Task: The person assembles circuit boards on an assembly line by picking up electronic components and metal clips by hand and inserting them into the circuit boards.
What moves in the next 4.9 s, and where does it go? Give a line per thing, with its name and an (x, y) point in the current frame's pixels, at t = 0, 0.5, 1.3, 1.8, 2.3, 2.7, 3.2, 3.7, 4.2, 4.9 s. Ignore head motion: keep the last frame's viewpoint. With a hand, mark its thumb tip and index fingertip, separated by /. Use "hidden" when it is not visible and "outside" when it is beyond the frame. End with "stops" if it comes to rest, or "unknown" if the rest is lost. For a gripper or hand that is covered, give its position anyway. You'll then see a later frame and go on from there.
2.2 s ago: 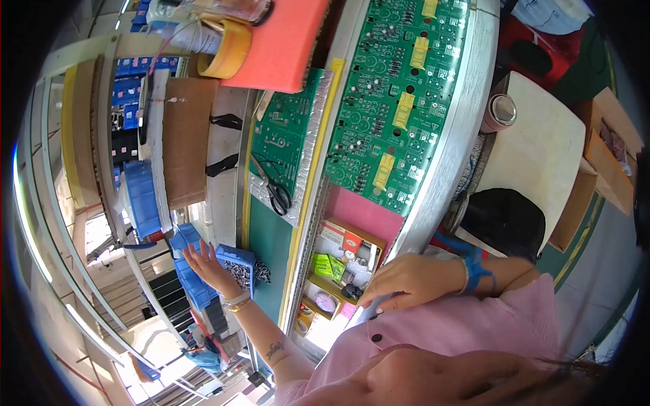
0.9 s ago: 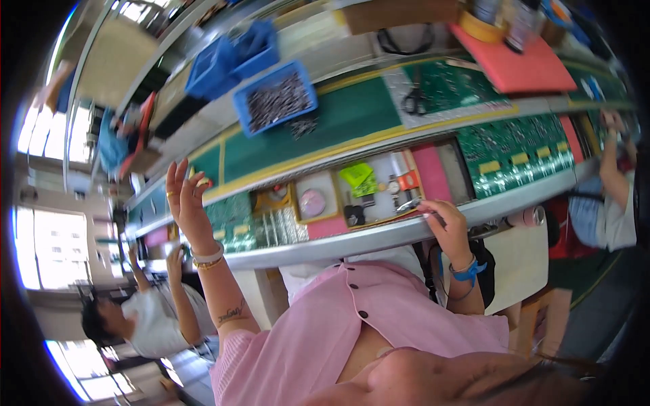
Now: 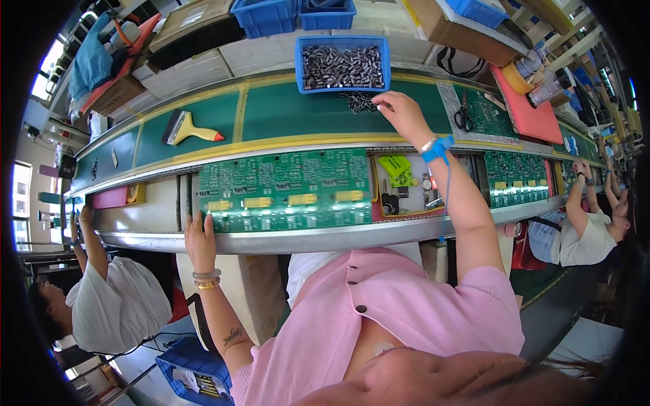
green circuit board with yellow transformers: (240, 191) (287, 194) stops
green circuit board with yellow transformers: (325, 188) (389, 187) stops
small black leaded component: hidden hidden hidden hidden hidden (348, 131) (354, 150) (356, 149) (355, 149) hidden
small black leaded component: hidden hidden hidden hidden hidden hidden (371, 126) (389, 134) (360, 146) (392, 146)
left hand: (210, 218)/(200, 214) (338, 123)/(337, 102) (295, 165)/(287, 137) (316, 182)/(311, 168) (357, 134)/(360, 131) (346, 132)/(348, 127) (352, 153)/(351, 150) stops
right hand: (382, 107)/(376, 101) (374, 108)/(369, 95) (399, 123)/(394, 115) (381, 124)/(383, 121) (394, 124)/(394, 121) (382, 125)/(383, 121) (377, 127)/(377, 125) (393, 135)/(394, 130) (369, 157)/(368, 150) (376, 158)/(376, 154)

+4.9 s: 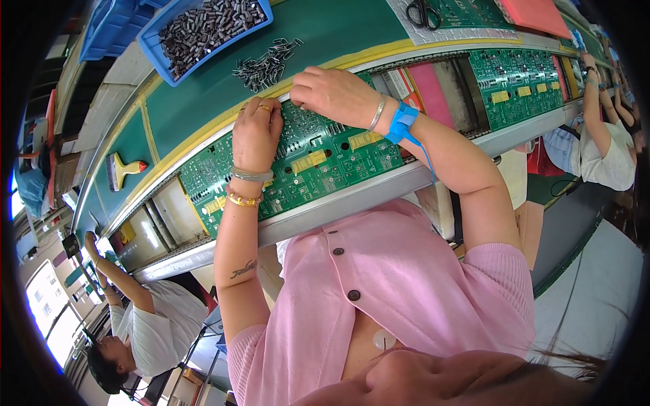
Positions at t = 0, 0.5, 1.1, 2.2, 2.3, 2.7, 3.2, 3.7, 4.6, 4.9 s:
small black leaded component: (322, 84) (354, 74) (338, 81) (333, 84) hidden hidden hidden hidden hidden hidden
small black leaded component: hidden hidden (253, 91) (276, 118) (282, 127) (272, 118) (276, 118) (279, 114) hidden hidden
small black leaded component: hidden hidden hidden hidden hidden (296, 42) (312, 49) (346, 91) (333, 92) hidden
left hand: (277, 113)/(278, 107) (266, 88)/(266, 80) (262, 83)/(261, 81) (277, 124)/(274, 118) (278, 131)/(277, 124) (270, 123)/(269, 116) (273, 123)/(273, 119) (275, 118)/(277, 116) (280, 77)/(270, 77) (276, 74)/(267, 74)
right hand: (307, 106)/(304, 101) (358, 78)/(358, 71) (344, 83)/(342, 79) (347, 88)/(341, 84) (341, 85)/(335, 81) (302, 40)/(297, 39) (317, 49)/(315, 43) (350, 90)/(348, 85) (342, 94)/(337, 89) (293, 58)/(293, 52)

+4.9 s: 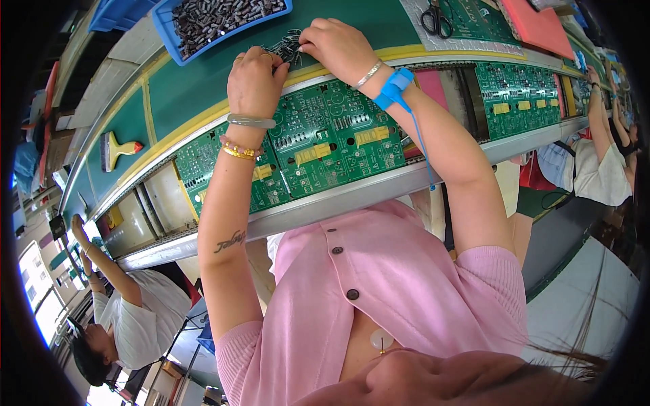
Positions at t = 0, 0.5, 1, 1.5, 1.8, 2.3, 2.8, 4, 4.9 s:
small black leaded component: hidden (274, 76) (283, 106) (275, 110) hidden hidden hidden hidden hidden
small black leaded component: hidden (302, 53) (333, 57) (331, 55) (334, 58) (353, 86) hidden hidden hidden
small black leaded component: hidden hidden hidden hidden hidden hidden hidden (302, 56) (257, 129)
left hand: (286, 65)/(277, 64) (271, 84)/(272, 78) (283, 110)/(281, 109) (279, 110)/(278, 109) (282, 104)/(280, 106) (281, 69)/(280, 65) (287, 68)/(285, 63) (194, 134)/(194, 130) (194, 146)/(193, 141)
right hand: (305, 50)/(306, 44) (306, 51)/(308, 48) (337, 55)/(340, 50) (335, 56)/(337, 50) (336, 58)/(338, 52) (360, 87)/(362, 82) (357, 84)/(360, 82) (306, 57)/(309, 53) (262, 129)/(260, 124)

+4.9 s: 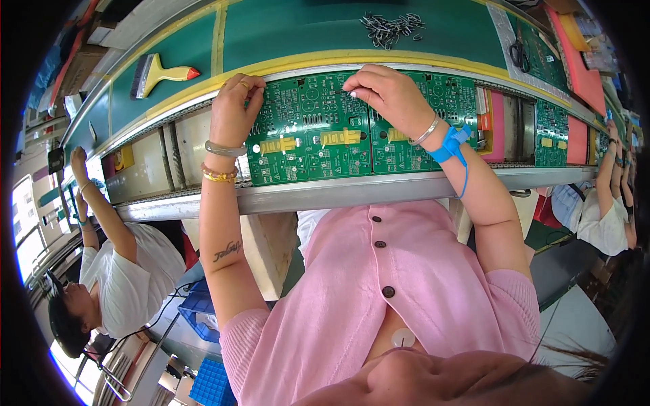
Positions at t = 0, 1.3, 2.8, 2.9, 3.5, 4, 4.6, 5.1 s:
small black leaded component: (263, 86) (248, 90) hidden hidden hidden hidden hidden hidden
small black leaded component: (349, 92) (327, 75) hidden hidden hidden hidden hidden hidden
small black leaded component: hidden hidden (377, 34) (369, 34) (267, 110) (269, 110) (259, 98) (263, 94)
left hand: (260, 91)/(262, 86) (249, 91)/(243, 105) (373, 41)/(372, 34) (366, 40)/(365, 33) (262, 117)/(265, 107) (263, 116)/(267, 108) (255, 102)/(256, 95) (258, 97)/(261, 91)
right hand: (355, 95)/(353, 89) (338, 76)/(331, 72) (401, 55)/(399, 50) (399, 62)/(395, 56) (342, 84)/(340, 80) (343, 86)/(335, 82) (420, 38)/(420, 35) (411, 46)/(407, 41)

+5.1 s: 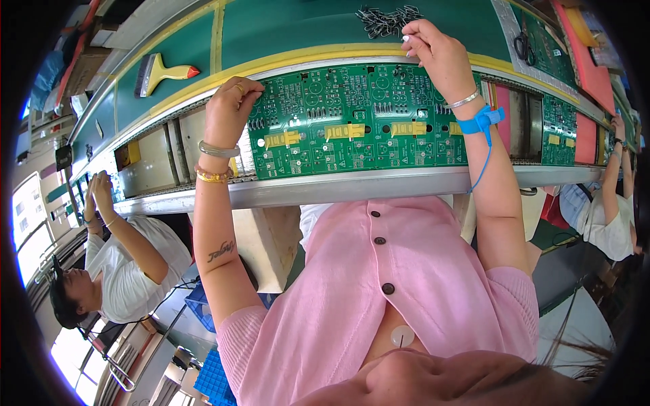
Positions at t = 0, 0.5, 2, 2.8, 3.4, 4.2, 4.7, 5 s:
handful of dark capacitors: hidden hidden hidden hidden hidden hidden outside (381, 42)
small black leaded component: (262, 90) (265, 90) (279, 107) (266, 90) hidden hidden hidden hidden
small black leaded component: (404, 38) (402, 43) (340, 72) hidden hidden hidden hidden hidden
left hand: (257, 94)/(260, 87) (263, 93)/(264, 87) (273, 113)/(275, 104) (265, 94)/(265, 91) (257, 92)/(257, 93) (362, 3)/outside outside (384, 7)/(397, 25)
right hand: (409, 38)/(405, 34) (404, 46)/(405, 39) (344, 73)/(346, 73) (357, 152)/(357, 144) (350, 160)/(352, 153) (351, 159)/(352, 154) (349, 157)/(350, 153) (410, 107)/(412, 97)

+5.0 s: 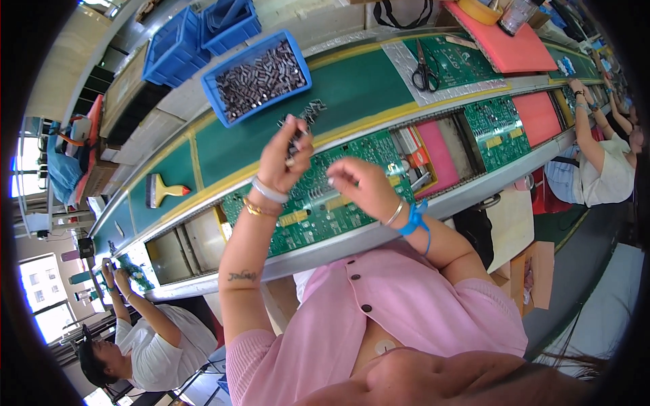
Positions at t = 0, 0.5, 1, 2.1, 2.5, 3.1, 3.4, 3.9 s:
handful of dark capacitors: (294, 145) (359, 188) (362, 192) (359, 191) (354, 187) (362, 198) (364, 199) (355, 197)
dark cylindrical capacitor: hidden hidden (366, 178) (375, 142) stops
dark cylindrical capacitor: hidden hidden hidden hidden (368, 170) (394, 162) (390, 159) (383, 175)
left hand: (287, 116)/(300, 127) (355, 159)/(371, 158) (360, 166)/(373, 165) (361, 168)/(378, 168) (356, 166)/(371, 162) (366, 174)/(380, 171) (372, 179)/(384, 174) (361, 173)/(371, 163)
right hand: (332, 185)/(331, 177) (366, 174)/(365, 169) (371, 178)/(372, 170) (380, 142)/(380, 136) (376, 152)/(378, 144) (392, 161)/(389, 161) (390, 159)/(392, 159) (388, 178)/(388, 167)

